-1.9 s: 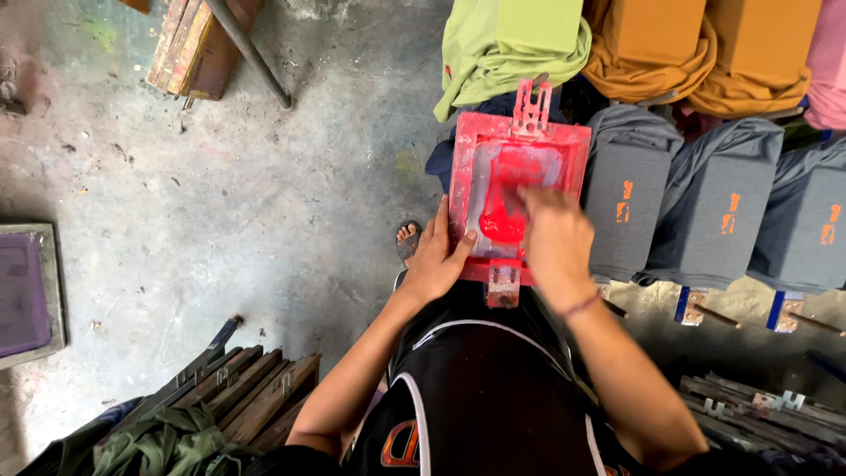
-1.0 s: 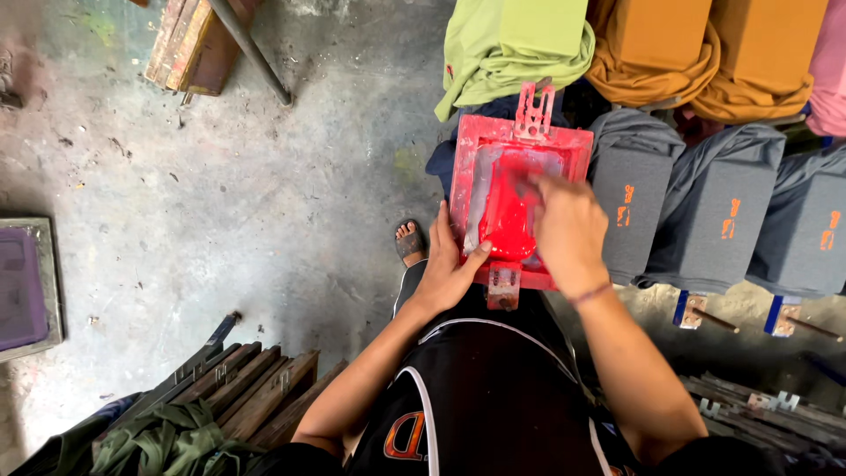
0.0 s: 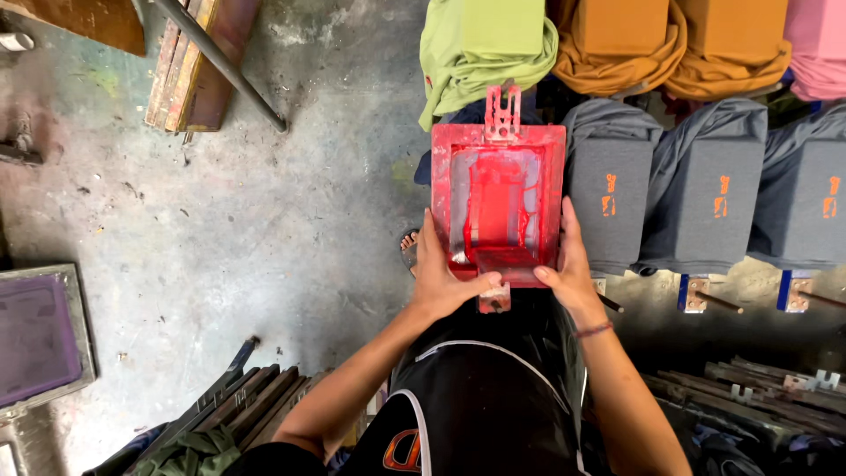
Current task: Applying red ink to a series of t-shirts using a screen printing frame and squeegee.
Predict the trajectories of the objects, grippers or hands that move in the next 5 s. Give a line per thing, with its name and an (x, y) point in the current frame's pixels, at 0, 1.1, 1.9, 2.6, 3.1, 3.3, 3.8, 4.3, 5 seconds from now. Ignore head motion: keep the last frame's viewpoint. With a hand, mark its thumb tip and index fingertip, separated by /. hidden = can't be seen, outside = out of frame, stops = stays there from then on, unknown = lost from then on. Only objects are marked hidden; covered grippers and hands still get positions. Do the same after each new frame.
red screen printing frame: (497, 205) (633, 210) (634, 203) (634, 208) (680, 215) (763, 223) (766, 211) (756, 214) (777, 211)
small ink-stained squeegee: (504, 259) (639, 266) (621, 246) (631, 263) (680, 277) (772, 275) (764, 265) (759, 269) (747, 201)
left hand: (500, 289)/(423, 213) (647, 275)/(553, 221) (624, 265)/(548, 214) (641, 283)/(547, 218) (690, 292)/(589, 217) (801, 276)/(666, 218) (799, 265)/(685, 221) (794, 274)/(683, 221) (776, 272)/(675, 222)
right hand: (530, 276)/(566, 203) (663, 260)/(685, 203) (640, 258)/(621, 242) (627, 299)/(636, 241) (722, 290)/(739, 208) (796, 262)/(805, 219) (789, 256)/(808, 202) (779, 268)/(791, 207) (760, 224)/(742, 202)

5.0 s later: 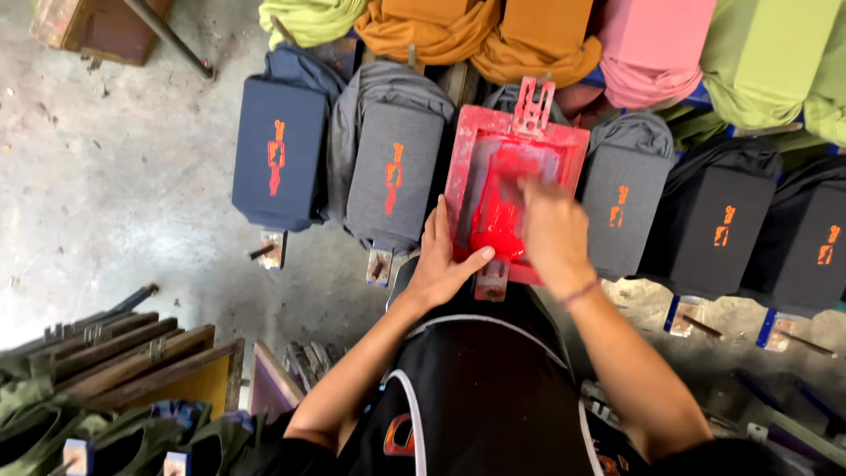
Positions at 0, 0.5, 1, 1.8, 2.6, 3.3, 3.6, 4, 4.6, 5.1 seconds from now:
red screen printing frame: (516, 194) (513, 196) (515, 194) (642, 212) (647, 220) (644, 223) (643, 222) (671, 231) (765, 253) (775, 240)
small ink-stained squeegee: (521, 189) (521, 209) (513, 252) (648, 258) (627, 246) (628, 259) (641, 276) (657, 288) (767, 297) (768, 285)
left hand: (494, 252)/(439, 196) (497, 263)/(440, 194) (506, 271)/(441, 191) (657, 254)/(566, 203) (639, 272)/(561, 216) (639, 290)/(565, 213) (641, 295)/(561, 214) (670, 308)/(586, 221) (821, 305)/(689, 251) (808, 295)/(695, 236)
right hand: (529, 214)/(517, 190) (530, 218)/(519, 202) (533, 277)/(589, 213) (680, 246)/(689, 210) (636, 258)/(623, 237) (643, 266)/(626, 245) (620, 311)/(663, 240) (691, 310)/(720, 236) (786, 281)/(790, 249) (791, 277)/(798, 237)

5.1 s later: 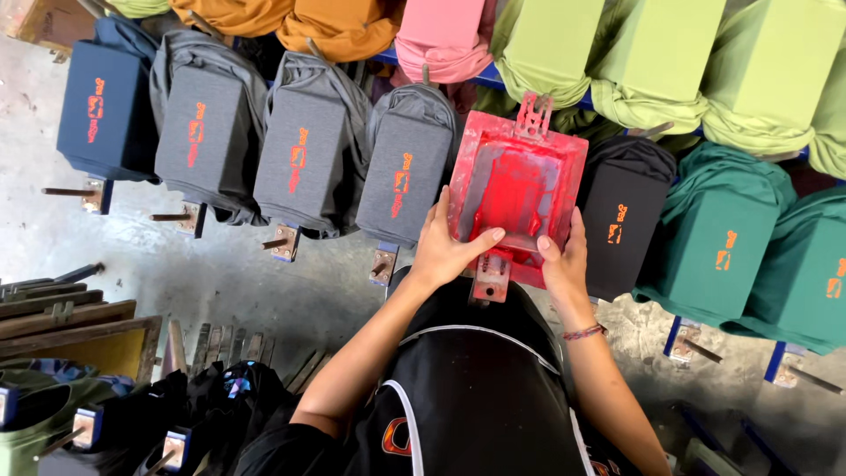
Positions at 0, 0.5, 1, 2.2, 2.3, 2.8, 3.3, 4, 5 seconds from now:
red screen printing frame: (516, 198) (507, 205) (506, 200) (548, 214) (591, 232) (634, 236) (638, 233) (636, 235) (748, 266)
small ink-stained squeegee: (513, 243) (503, 256) (504, 229) (541, 272) (583, 286) (627, 289) (615, 280) (629, 244) (748, 318)
left hand: (501, 239)/(444, 192) (492, 252)/(438, 195) (484, 253)/(439, 195) (533, 282)/(470, 196) (579, 280)/(511, 209) (628, 286)/(558, 228) (630, 292)/(556, 225) (622, 300)/(556, 225) (756, 317)/(659, 244)
right hand: (537, 237)/(573, 207) (514, 267)/(559, 212) (513, 236)/(503, 222) (572, 282)/(610, 231) (616, 281)/(648, 247) (648, 285)/(687, 248) (616, 299)/(613, 266) (640, 264)/(625, 237) (791, 306)/(791, 276)

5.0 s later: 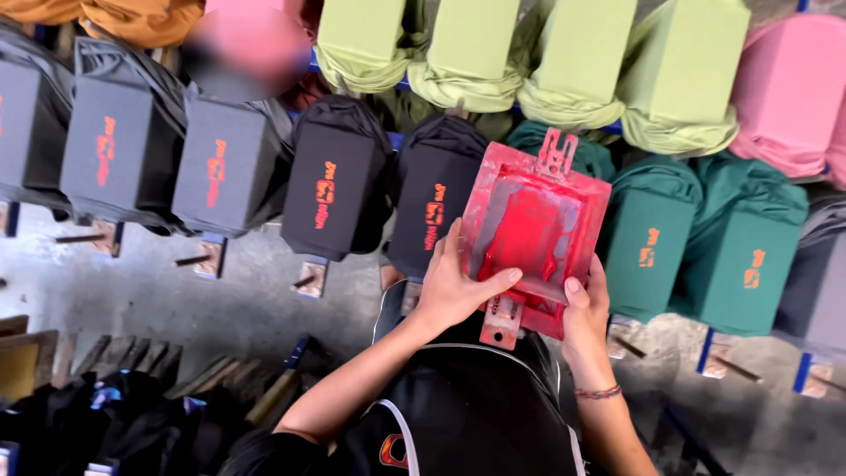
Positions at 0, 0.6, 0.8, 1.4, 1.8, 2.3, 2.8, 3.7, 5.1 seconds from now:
red screen printing frame: (531, 235) (555, 234) (556, 233) (552, 233) (552, 232) (550, 232) (552, 232) (554, 230) (549, 236)
small ink-stained squeegee: (533, 287) (548, 286) (550, 285) (565, 215) (568, 243) (584, 274) (551, 222) (544, 279) (550, 292)
left hand: (514, 283)/(455, 219) (544, 292)/(481, 232) (542, 293)/(478, 233) (535, 284)/(480, 232) (532, 281)/(481, 229) (527, 278)/(481, 230) (505, 261)/(480, 232) (498, 259)/(481, 239) (546, 305)/(478, 233)
right hand: (569, 272)/(590, 246) (577, 287)/(605, 244) (550, 312)/(593, 244) (573, 235)/(573, 214) (573, 257)/(589, 244) (583, 282)/(610, 271) (552, 239)/(561, 230) (561, 292)/(537, 266) (576, 312)/(615, 255)

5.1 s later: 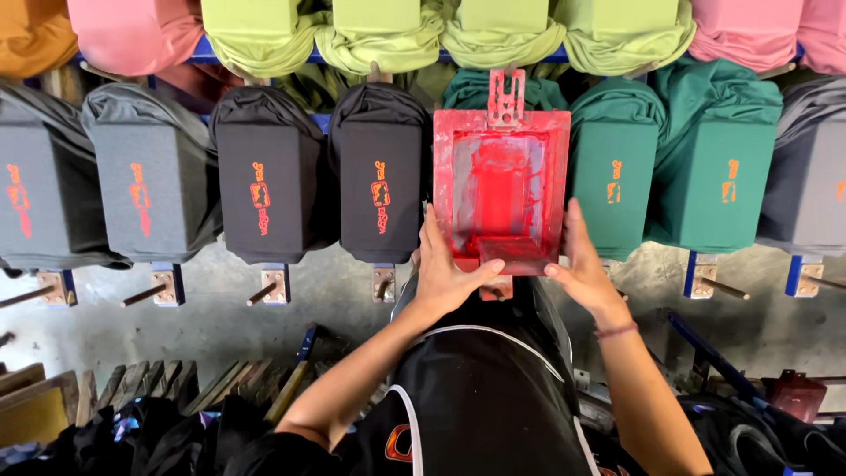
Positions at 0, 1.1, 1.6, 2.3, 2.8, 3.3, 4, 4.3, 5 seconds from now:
red screen printing frame: (500, 193) (642, 195) (643, 195) (644, 192) (637, 193) (782, 201) (763, 195) (782, 196) (782, 196)
small ink-stained squeegee: (510, 253) (645, 250) (627, 187) (631, 248) (642, 248) (788, 250) (763, 253) (780, 253) (757, 187)
left hand: (504, 269)/(426, 204) (652, 255)/(559, 207) (641, 257)/(552, 206) (647, 272)/(553, 203) (642, 268)/(556, 201) (816, 247)/(682, 199) (783, 259)/(681, 206) stops
right hand: (539, 269)/(575, 198) (671, 253)/(690, 191) (640, 217)/(627, 201) (649, 260)/(628, 240) (670, 265)/(692, 187) (821, 225)/(819, 189) (789, 251)/(800, 193) (775, 280)/(829, 199) (773, 215)/(754, 200)

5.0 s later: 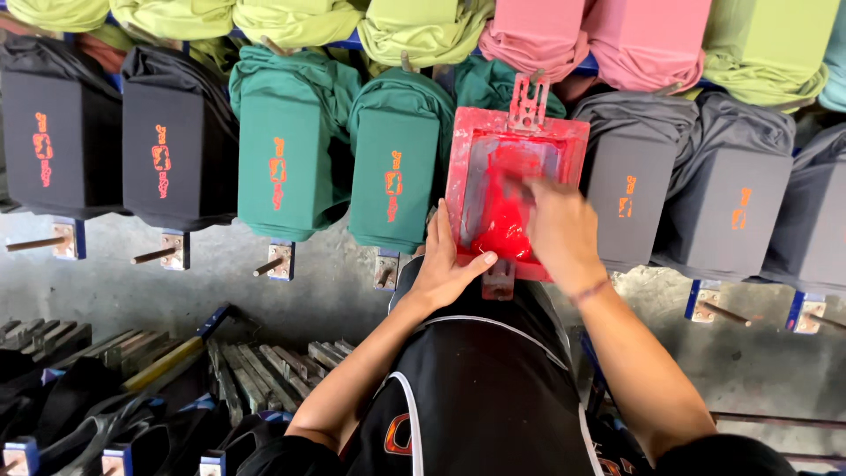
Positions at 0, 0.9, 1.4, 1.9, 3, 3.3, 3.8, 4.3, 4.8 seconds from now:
red screen printing frame: (516, 193) (539, 195) (652, 199) (654, 206) (656, 208) (646, 209) (769, 226) (777, 226) (798, 220)
small ink-stained squeegee: (524, 186) (539, 263) (657, 249) (651, 264) (635, 266) (645, 268) (767, 284) (769, 283) (739, 262)
left hand: (498, 256)/(441, 198) (534, 278)/(457, 190) (671, 253)/(572, 201) (645, 267)/(564, 212) (658, 283)/(571, 205) (647, 285)/(568, 206) (811, 291)/(686, 218) (807, 293)/(701, 227) (802, 290)/(690, 223)
right hand: (536, 215)/(522, 200) (573, 278)/(611, 200) (682, 238)/(702, 199) (648, 281)/(703, 211) (646, 285)/(634, 252) (661, 290)/(715, 221) (791, 283)/(807, 240) (792, 286)/(817, 227) (756, 273)/(740, 257)

